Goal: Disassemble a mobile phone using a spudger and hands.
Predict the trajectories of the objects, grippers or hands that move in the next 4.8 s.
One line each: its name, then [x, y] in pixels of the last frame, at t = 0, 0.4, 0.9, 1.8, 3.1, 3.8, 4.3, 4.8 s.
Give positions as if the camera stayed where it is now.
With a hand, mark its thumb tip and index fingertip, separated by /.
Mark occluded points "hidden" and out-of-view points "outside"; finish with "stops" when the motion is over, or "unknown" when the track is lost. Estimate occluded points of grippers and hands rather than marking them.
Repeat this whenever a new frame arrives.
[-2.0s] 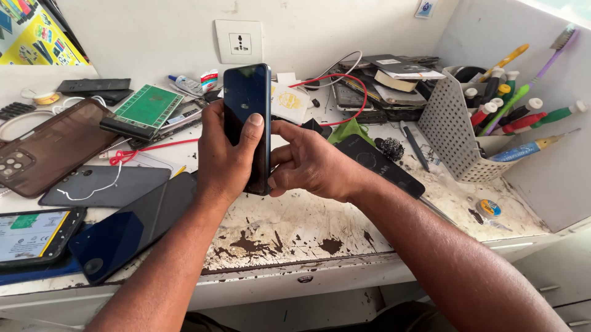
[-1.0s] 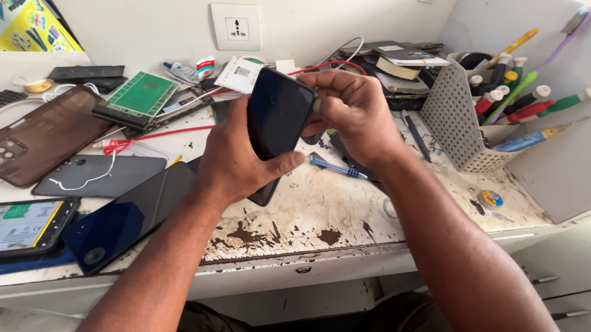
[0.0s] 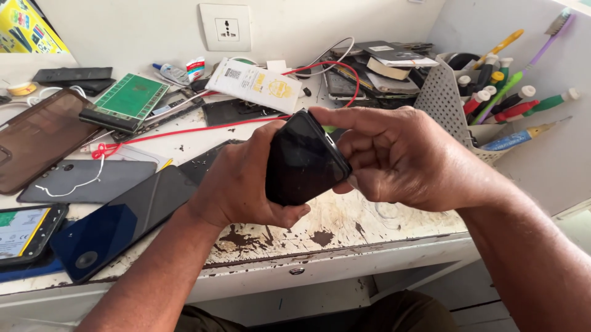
smartphone with back cover removed: [303, 159] [307, 167] [306, 170] [215, 130] [283, 261] [306, 139] [298, 115] [294, 130]
left hand: [302, 206]/[286, 119] [307, 211]/[291, 131] [307, 212]/[292, 133] [182, 128]/[242, 111] [241, 219]/[296, 190] [328, 171]/[297, 90] [313, 149]/[294, 71] [310, 160]/[298, 81]
right hand: [366, 176]/[317, 113] [366, 192]/[318, 129] [353, 202]/[306, 119] [315, 151]/[315, 139] [321, 173]/[312, 154] [348, 153]/[316, 126] [324, 128]/[298, 103] [325, 147]/[298, 111]

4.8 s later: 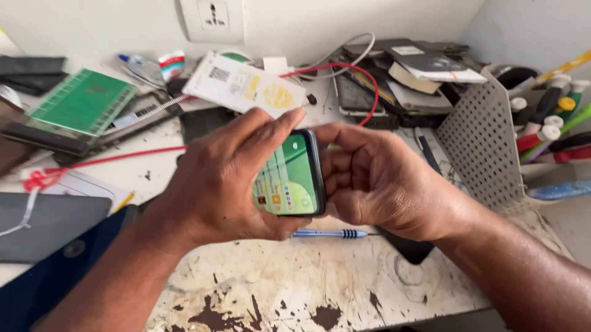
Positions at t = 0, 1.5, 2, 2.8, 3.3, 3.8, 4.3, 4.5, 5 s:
smartphone with back cover removed: [286, 175] [264, 119] [256, 103] [260, 106] [281, 119] [309, 141] [323, 151] [327, 156] [327, 146]
left hand: [309, 218]/[296, 104] [259, 81]/[248, 71] [284, 89]/[263, 78] [308, 114]/[245, 67] [303, 113]/[275, 81] [332, 133]/[294, 93] [355, 172]/[310, 98] [360, 181]/[306, 102] [335, 188]/[302, 82]
right hand: [332, 206]/[295, 143] [349, 153]/[337, 109] [334, 174]/[317, 144] [315, 193]/[293, 163] [327, 186]/[314, 100] [341, 163]/[352, 57] [373, 139]/[360, 73] [378, 126]/[360, 82] [399, 125]/[370, 99]

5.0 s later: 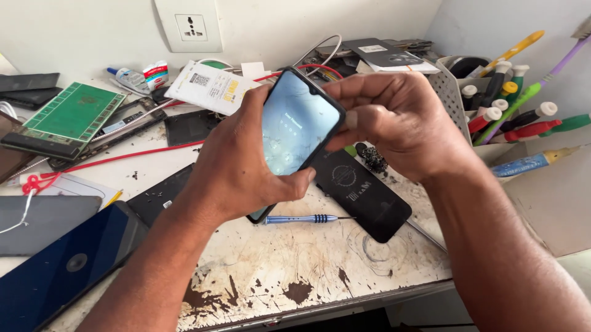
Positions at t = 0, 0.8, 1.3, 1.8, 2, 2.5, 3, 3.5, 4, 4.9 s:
smartphone with back cover removed: [294, 136] [284, 147] [291, 160] [254, 96] [233, 119] [211, 100] [230, 99] [254, 120] [254, 131] [273, 177]
left hand: [305, 174]/[269, 84] [282, 198]/[275, 106] [275, 208]/[282, 121] [260, 113]/[234, 65] [234, 87]/[227, 81] [245, 98]/[154, 66] [269, 113]/[158, 47] [293, 123]/[203, 53] [232, 96]/[290, 101] [283, 125]/[309, 153]
right hand: [348, 113]/[327, 94] [326, 157]/[304, 134] [338, 148]/[300, 119] [327, 117]/[316, 96] [290, 145]/[280, 128] [290, 155]/[277, 134] [293, 174]/[278, 153] [298, 157]/[283, 93] [297, 125]/[306, 53] [297, 158]/[322, 115]

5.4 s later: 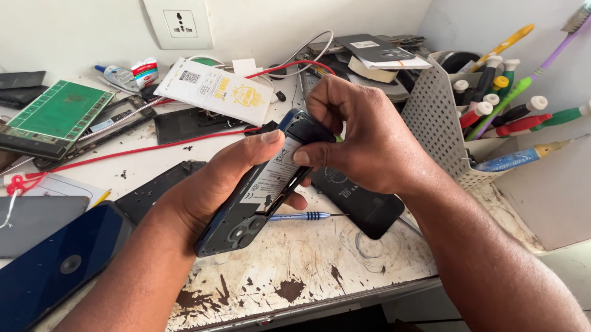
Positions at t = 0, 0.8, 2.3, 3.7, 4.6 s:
smartphone with back cover removed: [268, 183] [260, 194] [262, 147] [262, 141] [265, 120]
flat white box with QR code: [215, 92] [215, 92] [215, 92] [215, 92] [196, 97]
left hand: [279, 130]/[310, 154] [306, 161]/[325, 146] [287, 191]/[299, 95] [286, 191]/[284, 88] [290, 156]/[252, 69]
right hand: [295, 164]/[328, 126] [302, 166]/[336, 103] [323, 181]/[288, 159] [312, 158]/[284, 140] [302, 146]/[277, 121]

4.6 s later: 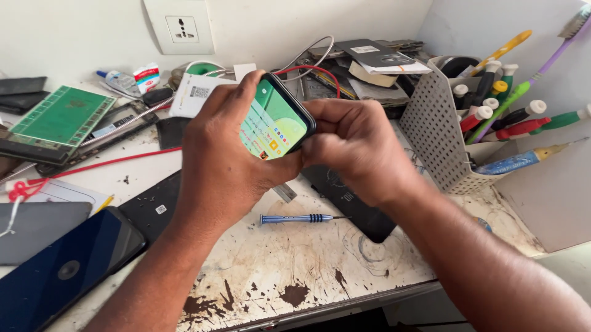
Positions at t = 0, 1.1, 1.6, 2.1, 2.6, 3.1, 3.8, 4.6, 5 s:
smartphone with back cover removed: [272, 120] [206, 297] [205, 302] [205, 304] [221, 294] [241, 295] [239, 297] stops
left hand: [296, 155]/[261, 70] [148, 260]/[243, 210] [148, 276]/[249, 214] [149, 276]/[250, 210] [176, 239]/[253, 223] [231, 245]/[287, 259] [230, 237]/[287, 267] [221, 242]/[284, 264] [216, 239]/[281, 259]
right hand: [309, 145]/[283, 121] [260, 189]/[243, 167] [258, 188]/[241, 170] [258, 190]/[241, 173] [238, 203]/[210, 184] [247, 214]/[230, 209] [247, 214]/[233, 210] [268, 208]/[239, 209] [242, 212]/[228, 201]

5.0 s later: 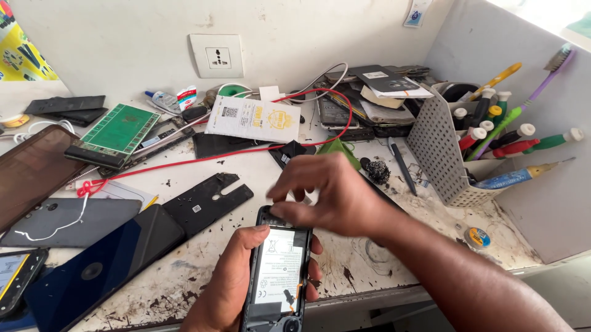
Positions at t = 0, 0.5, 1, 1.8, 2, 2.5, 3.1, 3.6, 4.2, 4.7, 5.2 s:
smartphone with back cover removed: [278, 272] [273, 284] [266, 273] [298, 211] [295, 194] [283, 193] [268, 188] [252, 210] [221, 224] [247, 281] [255, 280]
blue precision screwdriver: [301, 240] [301, 240] [301, 240] [301, 240] [301, 240] [301, 240] [301, 240] [301, 240] [301, 240] [291, 193] [268, 207]
left hand: [264, 226]/[312, 246] [242, 207]/[300, 221] [221, 210]/[280, 213] [295, 258]/[264, 165] [304, 254]/[281, 169] [292, 242]/[259, 169] [278, 234]/[264, 174] [221, 200]/[283, 205] [176, 185]/[251, 181] [193, 227]/[265, 223] [202, 228]/[253, 222]
right hand: [284, 206]/[274, 197] [344, 113]/[354, 145] [330, 186]/[317, 181] [343, 208]/[324, 200] [379, 190]/[340, 177] [338, 203]/[311, 171] [302, 198]/[294, 151] [278, 196]/[276, 124] [308, 232]/[299, 205] [289, 199]/[287, 184] [254, 220]/[282, 169]

